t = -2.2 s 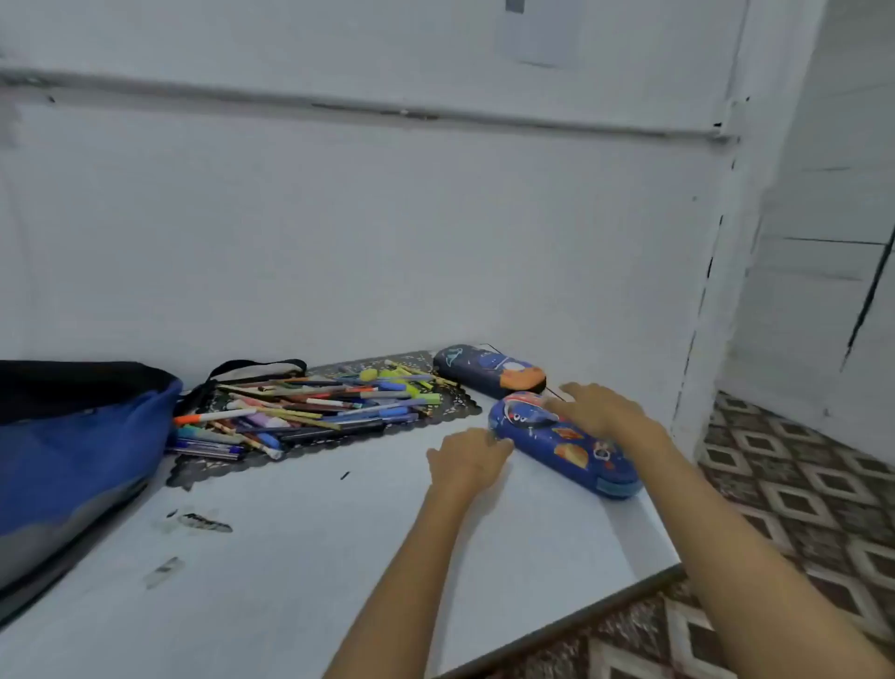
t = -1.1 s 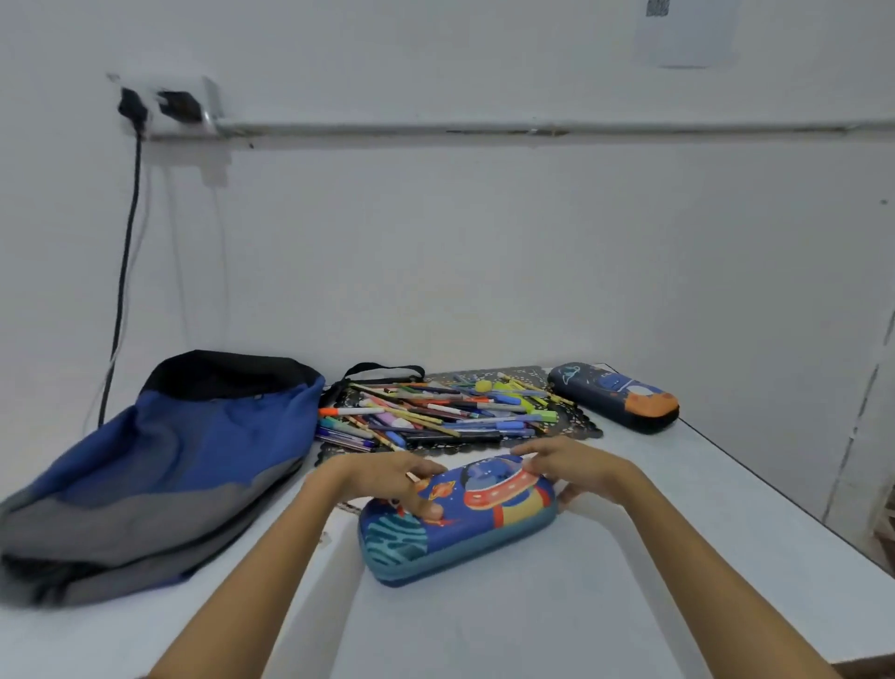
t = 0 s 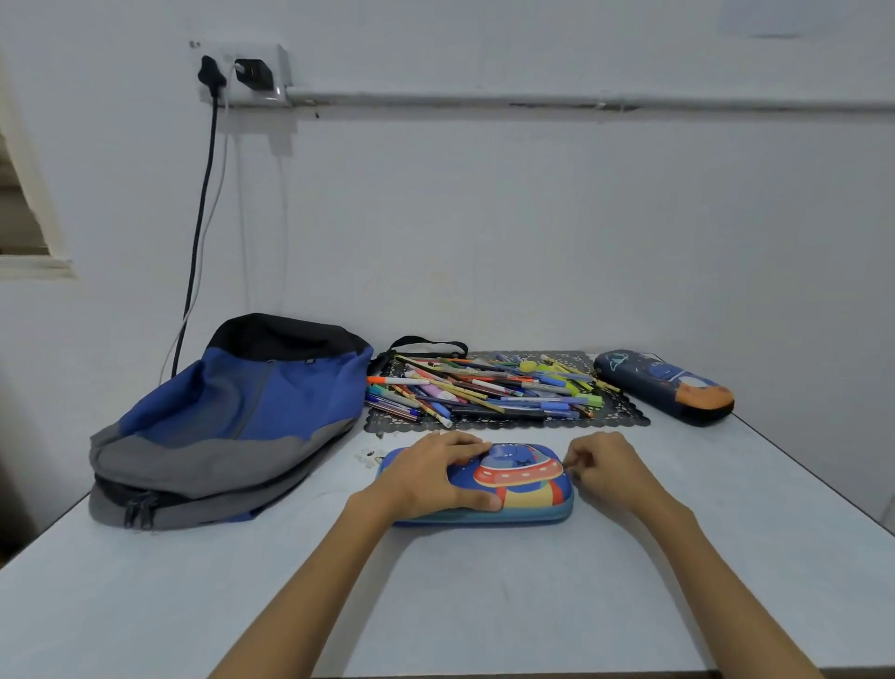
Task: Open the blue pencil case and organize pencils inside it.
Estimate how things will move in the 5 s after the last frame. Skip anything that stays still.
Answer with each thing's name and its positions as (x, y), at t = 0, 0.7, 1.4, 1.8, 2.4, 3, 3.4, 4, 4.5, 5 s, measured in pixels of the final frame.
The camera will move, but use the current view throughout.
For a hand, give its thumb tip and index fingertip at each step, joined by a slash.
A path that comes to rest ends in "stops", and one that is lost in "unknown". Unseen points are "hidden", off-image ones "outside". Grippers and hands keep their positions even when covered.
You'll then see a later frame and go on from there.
blue space-print pencil case with teal lining: (475, 484) (476, 484) (467, 485) (468, 486) (472, 487) (468, 487) (470, 488) (471, 484) (460, 471) (503, 519)
left hand: (499, 495)/(491, 437) (500, 497)/(490, 446) (487, 529)/(458, 538) (484, 525)/(453, 515) (450, 544)/(440, 534) (364, 458)/(367, 457) (389, 437)/(395, 434) (466, 490)/(467, 443) (461, 400)/(449, 398) (428, 503)/(405, 515)
right hand: (580, 472)/(567, 477) (483, 531)/(483, 548) (496, 528)/(475, 458) (486, 520)/(473, 455) (489, 519)/(474, 455) (490, 522)/(474, 458) (490, 523)/(473, 458) (490, 479)/(483, 440) (553, 477)/(560, 470) (560, 445)/(551, 443)

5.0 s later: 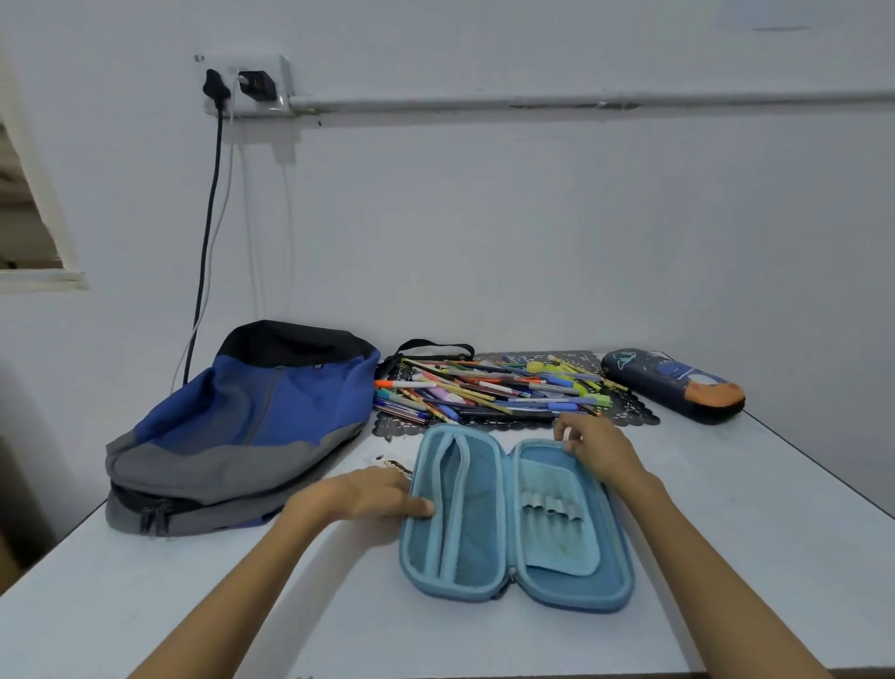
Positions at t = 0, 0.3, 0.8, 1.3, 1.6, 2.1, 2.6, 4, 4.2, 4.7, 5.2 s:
bunch of yellow, red and dark pencils: hidden hidden hidden hidden hidden hidden hidden (464, 372) (438, 388) (434, 401) (449, 373)
left hand: (438, 505)/(415, 518) (451, 533)/(416, 494) (403, 487)/(395, 444) stops
right hand: (569, 445)/(560, 444) (569, 443)/(556, 443) (514, 389)/(512, 397) (504, 398)/(488, 398) (495, 400)/(495, 404) (479, 394)/(468, 380) (482, 399)/(479, 400) (455, 382)/(460, 388) (428, 397)/(439, 404) (439, 410)/(439, 403) (439, 373)/(453, 385)

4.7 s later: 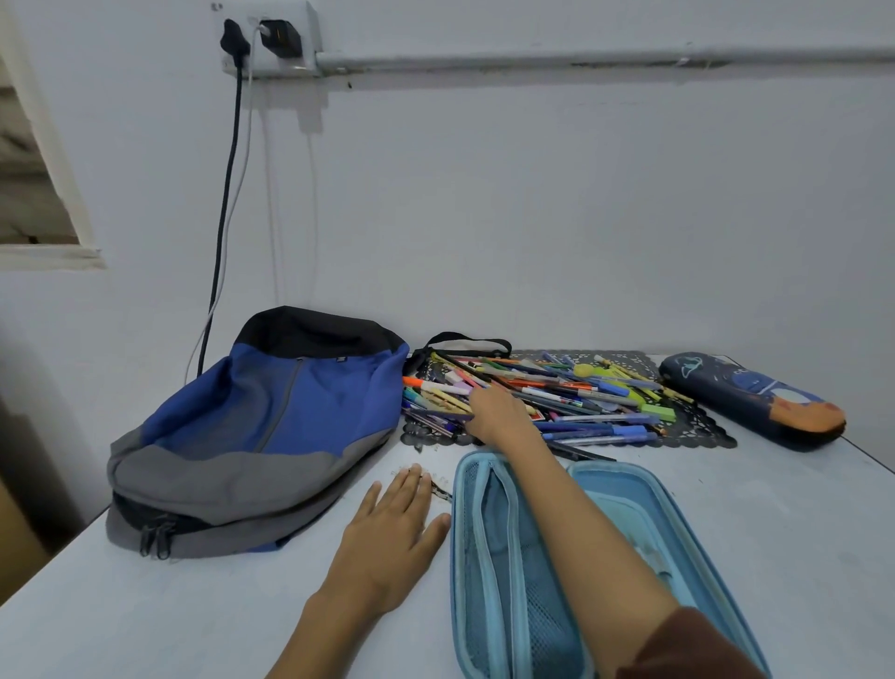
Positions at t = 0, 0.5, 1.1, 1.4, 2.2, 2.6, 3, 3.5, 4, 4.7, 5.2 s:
bunch of yellow, red and dark pencils: (470, 406) (488, 375) (467, 403) (466, 412) (527, 375) (517, 387) (502, 394) (526, 362) (509, 321) (457, 384) (463, 401)
left hand: (440, 520)/(429, 458) (440, 519)/(429, 458) (441, 519)/(430, 459) (440, 520)/(429, 458) (440, 519)/(430, 458) (441, 519)/(431, 458) (440, 519)/(430, 458) (439, 519)/(429, 459) (410, 426)/(433, 415) (448, 441)/(464, 423) (460, 444)/(480, 438)
right hand: (476, 417)/(475, 408) (477, 375)/(491, 388) (482, 413)/(467, 386) (478, 416)/(463, 389) (527, 381)/(528, 378) (530, 392)/(528, 392) (516, 405)/(521, 399) (527, 384)/(524, 380) (488, 297)/(480, 313) (417, 349)/(415, 353) (415, 341)/(448, 378)

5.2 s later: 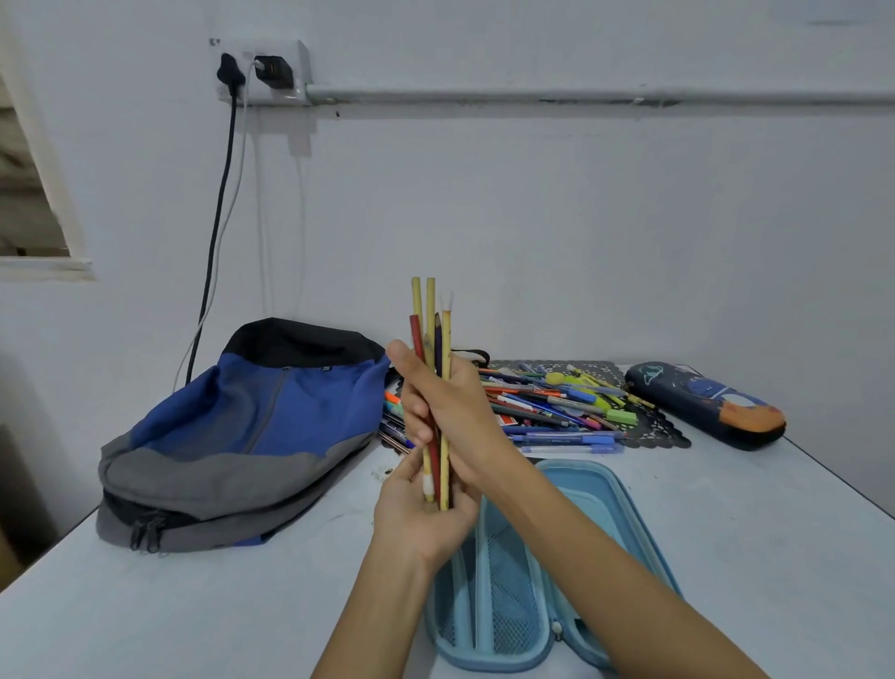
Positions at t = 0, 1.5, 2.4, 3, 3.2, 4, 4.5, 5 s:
bunch of yellow, red and dark pencils: (434, 399) (460, 474) (458, 504) (460, 526) (460, 538) (461, 545) stops
left hand: (432, 440)/(450, 433) (435, 488)/(431, 502) (438, 487)/(433, 501) (439, 488)/(432, 502) (438, 487)/(433, 500) (440, 486)/(432, 502) (439, 484)/(429, 499) (445, 476)/(430, 494)
right hand: (390, 345)/(419, 378) (438, 444)/(453, 449) (441, 470)/(451, 472) (448, 478)/(457, 494) (464, 482)/(474, 500) (458, 442)/(449, 448) (452, 454)/(445, 457) (460, 465)/(455, 468)

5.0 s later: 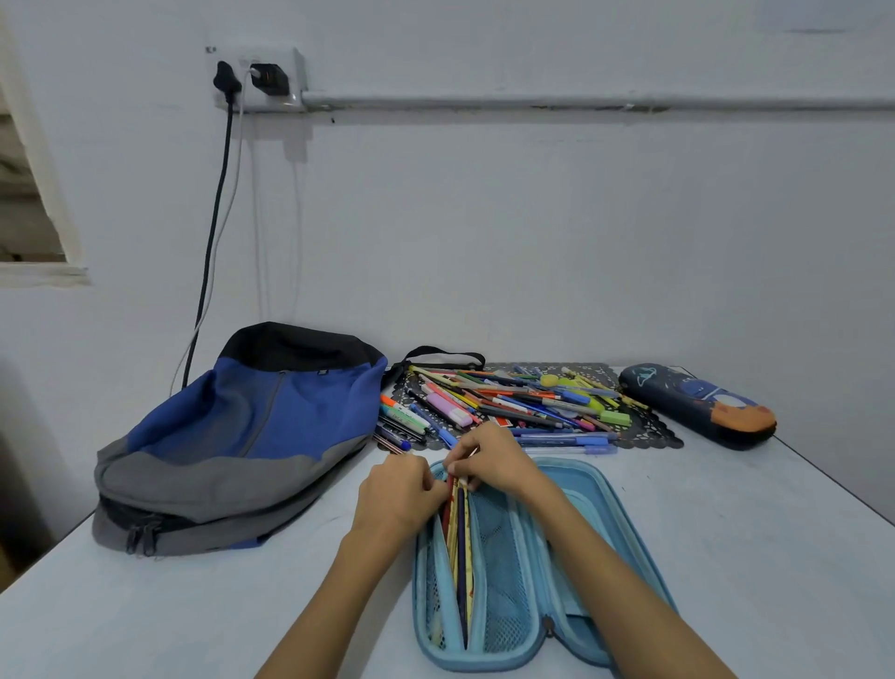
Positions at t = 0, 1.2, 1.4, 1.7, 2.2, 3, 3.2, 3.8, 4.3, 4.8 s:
left hand: (440, 478)/(425, 496) (443, 468)/(431, 475) (441, 469)/(426, 481) (439, 460)/(430, 471) (441, 460)/(433, 470) (447, 471)/(437, 472) (446, 472)/(437, 471) (443, 472)/(435, 472) (439, 477)/(439, 473) (437, 478)/(446, 464)
right hand: (455, 467)/(450, 470) (467, 472)/(459, 464) (465, 473)/(460, 466) (463, 475)/(458, 468) (466, 475)/(457, 466) (464, 502)/(452, 472) (470, 498)/(453, 471) (468, 496)/(461, 461) (470, 489)/(461, 459) (461, 481)/(465, 459)

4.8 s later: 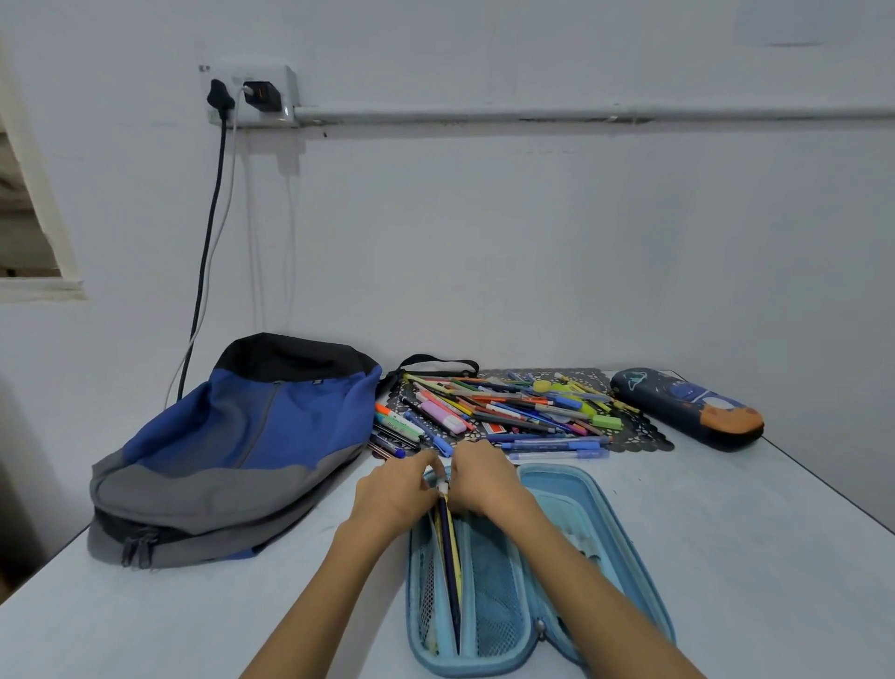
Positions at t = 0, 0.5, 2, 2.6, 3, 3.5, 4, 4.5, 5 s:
left hand: (431, 485)/(440, 471) (438, 483)/(448, 479) (444, 484)/(435, 480) (435, 494)/(444, 483) (432, 495)/(441, 480) (428, 491)/(441, 481) (451, 522)/(452, 488) (464, 525)/(461, 492) (463, 505)/(446, 511)
right hand: (455, 488)/(459, 466) (451, 502)/(467, 492) (442, 492)/(459, 493) (441, 545)/(451, 486) (439, 552)/(445, 488) (451, 551)/(436, 484) (461, 509)/(458, 484) stops

